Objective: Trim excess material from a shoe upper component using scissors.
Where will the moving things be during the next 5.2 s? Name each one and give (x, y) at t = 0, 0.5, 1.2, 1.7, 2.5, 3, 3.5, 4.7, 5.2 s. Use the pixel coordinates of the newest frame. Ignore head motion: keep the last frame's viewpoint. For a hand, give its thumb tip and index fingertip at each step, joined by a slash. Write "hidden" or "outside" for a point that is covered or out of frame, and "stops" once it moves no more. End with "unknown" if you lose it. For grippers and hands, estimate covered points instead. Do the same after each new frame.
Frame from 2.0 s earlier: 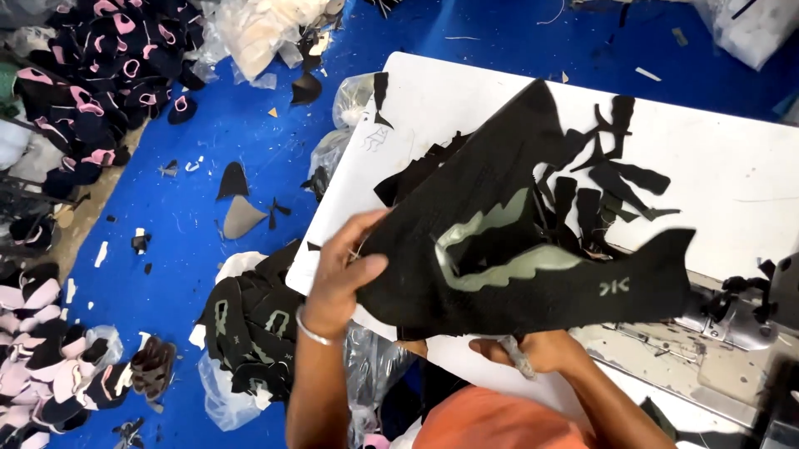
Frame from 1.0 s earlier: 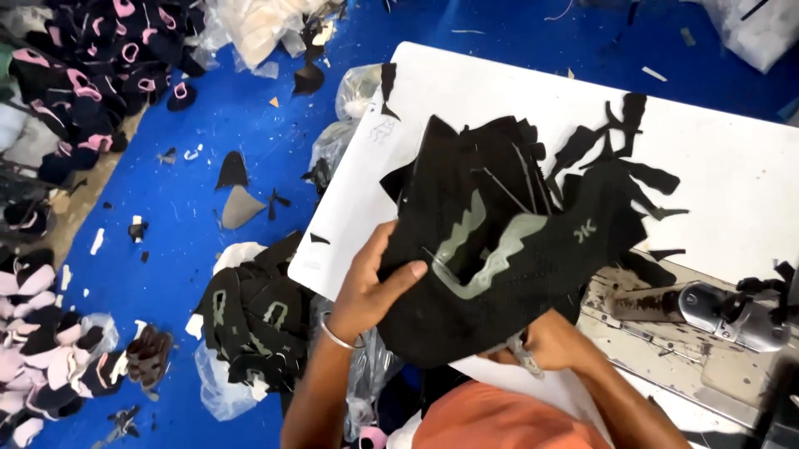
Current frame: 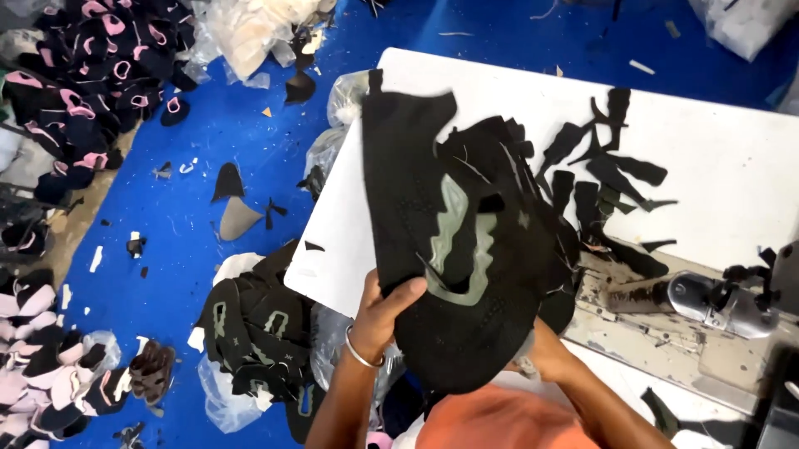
scissors with wrapped handle: (522, 362) (536, 380) (489, 306) (461, 261) (458, 266) (464, 255) hidden (474, 275) (467, 248)
black shoe upper with green trim: (462, 243) (480, 249) (468, 244) (453, 239) (461, 241) (464, 244) (458, 244) (476, 256) (476, 251)
left hand: (423, 286)/(427, 271) (440, 285)/(440, 282) (435, 287)/(434, 264) (432, 270)/(429, 257) (438, 272)/(436, 263) (453, 278)/(450, 273) (436, 264)/(432, 246) (448, 270)/(441, 249) (455, 272)/(449, 253)
right hand: (499, 367)/(494, 308) (489, 361)/(482, 310) (469, 341)/(464, 292) (496, 368)/(490, 322) (485, 353)/(481, 303) (492, 358)/(485, 317) (501, 361)/(495, 321) (528, 392)/(522, 354) (531, 391)/(524, 355)

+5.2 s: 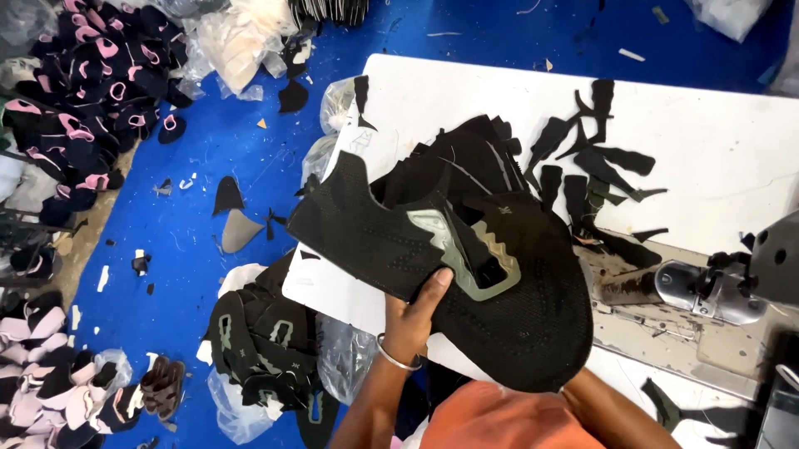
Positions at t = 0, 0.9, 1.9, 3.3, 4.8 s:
scissors with wrapped handle: (464, 249) hidden (471, 268) (537, 328) (500, 320)
black shoe upper with green trim: (464, 256) (473, 268) (472, 278) (393, 300) (444, 314)
left hand: (445, 277)/(438, 259) (442, 282)/(439, 266) (438, 285)/(435, 273) (378, 293)/(381, 267) (433, 310)/(434, 293)
right hand: (535, 390)/(527, 354) (539, 377)/(531, 344) (530, 363)/(522, 332) (521, 383)/(531, 366) (495, 359)/(525, 345)

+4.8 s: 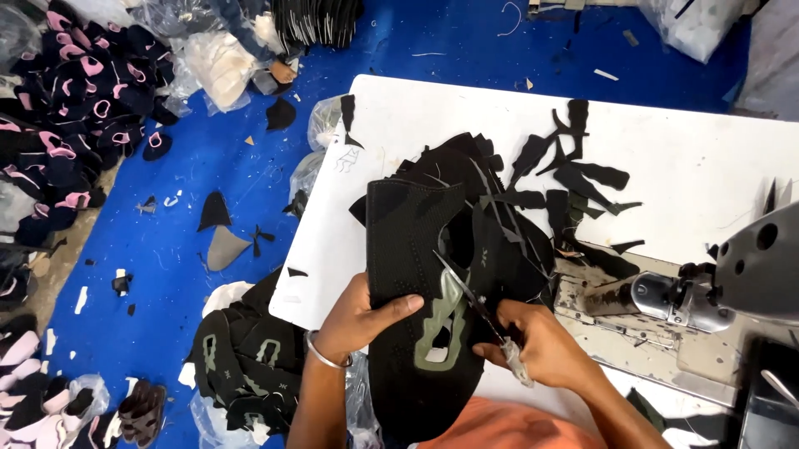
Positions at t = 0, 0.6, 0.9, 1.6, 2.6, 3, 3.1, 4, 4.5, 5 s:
scissors with wrapped handle: (484, 314) (478, 303) (477, 298) (482, 297) (521, 270) (532, 263) (533, 270) (499, 295) (502, 300) (512, 287)
black shoe upper with green trim: (431, 306) (435, 309) (434, 308) (443, 295) (72, 393) hidden hidden hidden hidden hidden
black shoe upper with green trim: (472, 230) (472, 230) (472, 230) (472, 230) (472, 230) (472, 230) (472, 230) (451, 240) (435, 224) (447, 224)
left hand: (420, 302)/(421, 287) (422, 303)/(424, 288) (420, 301)/(423, 288) (424, 291)/(422, 281) (55, 420)/(28, 423) (358, 374)/(356, 372) (369, 376)/(367, 375) (411, 257)/(371, 244) (378, 246)/(369, 240) (395, 282)/(403, 247)
right hand: (480, 352)/(509, 338) (484, 331)/(510, 323) (487, 327)/(510, 312) (490, 327)/(518, 321) unknown

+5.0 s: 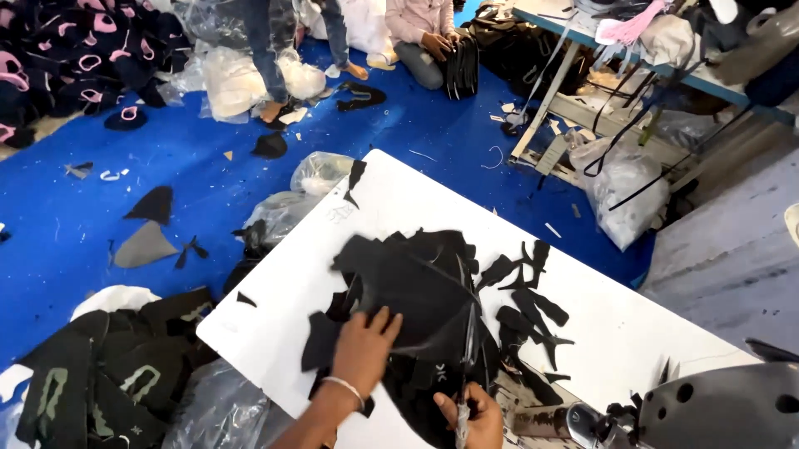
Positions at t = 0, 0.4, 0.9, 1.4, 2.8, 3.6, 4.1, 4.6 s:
scissors with wrapped handle: (466, 374) (468, 373) outside outside outside (450, 421) outside (430, 405)
black shoe upper with green trim: (406, 299) (324, 224) (406, 298) (422, 312) (414, 316) (409, 319) (407, 322) (399, 330)
left hand: (371, 333)/(391, 301) (332, 280)/(331, 270) (415, 351)/(412, 323) (435, 368)/(437, 352) (413, 366)/(423, 357) (395, 358)/(400, 332) (411, 352)/(406, 332) (408, 376)/(411, 366)
right hand: (437, 396)/(463, 413) (442, 396)/(456, 408) outside/(453, 436) outside/(451, 434) outside/(441, 429) outside outside/(427, 436) outside/(434, 424)

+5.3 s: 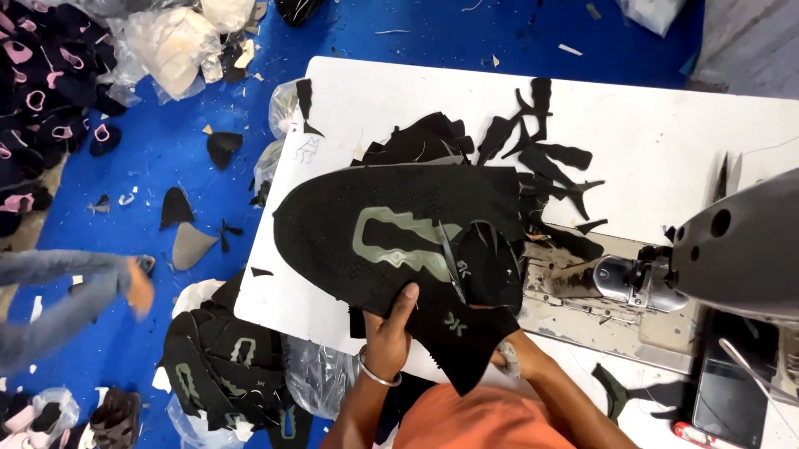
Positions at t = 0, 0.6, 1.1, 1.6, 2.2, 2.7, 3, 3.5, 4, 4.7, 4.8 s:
scissors with wrapped handle: (458, 289) (461, 313) (452, 304) (448, 312) (451, 315) (464, 312) (456, 313) (453, 316) (462, 328) (442, 313) (443, 309)
black shoe upper with green trim: (402, 247) (401, 239) (419, 245) (423, 248) (423, 248) (438, 257) (432, 258) (431, 262) (427, 261) stops
left hand: (415, 295)/(414, 282) (388, 279)/(382, 258) (395, 279)/(392, 264) (392, 274)/(391, 267) (395, 279)/(395, 269) (405, 279)/(389, 221) (400, 282)/(389, 224) (398, 287)/(392, 229) (408, 293)/(401, 261) (388, 264)/(371, 212) (391, 261)/(368, 208)
right hand: (476, 350)/(468, 311) (468, 351)/(471, 341) (448, 366)/(448, 353) (442, 370)/(451, 359) (442, 373)/(462, 363) (452, 377)/(457, 358) (452, 377)/(471, 365) (451, 374)/(465, 358) (444, 366)/(455, 349) (439, 371)/(460, 366) (440, 371)/(459, 364)

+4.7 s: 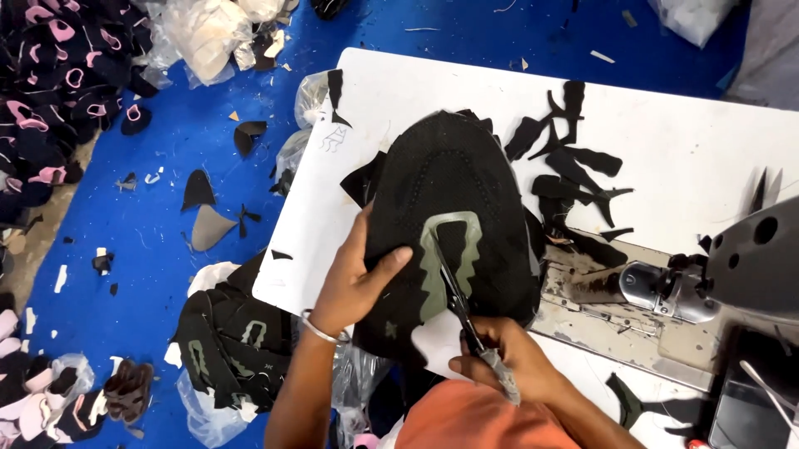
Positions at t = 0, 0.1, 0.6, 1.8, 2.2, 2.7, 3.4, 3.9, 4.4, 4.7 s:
scissors with wrapped handle: (459, 309) (461, 306) (467, 308) (473, 305) (475, 299) (464, 299) (452, 226) (436, 213) (443, 226) (446, 234)
black shoe upper with green trim: (447, 256) (449, 255) (458, 264) (461, 264) (469, 273) (449, 264) (457, 244) (453, 229) (459, 246) (474, 250)
left hand: (412, 256)/(398, 203) (416, 253)/(396, 199) (425, 268)/(412, 210) (433, 278)/(419, 236) (437, 280)/(424, 241) (419, 256)/(413, 212) (425, 230)/(424, 198) (425, 237)/(424, 225) (413, 251)/(408, 224) (427, 256)/(423, 232)
right hand: (453, 367)/(475, 364) (454, 367)/(474, 362) (460, 370)/(478, 360) (458, 358)/(466, 339) (462, 356)/(463, 340) (467, 355)/(470, 339) (477, 341)/(454, 278) (467, 317)/(455, 300) (470, 323)/(473, 289) (454, 329)/(463, 308)

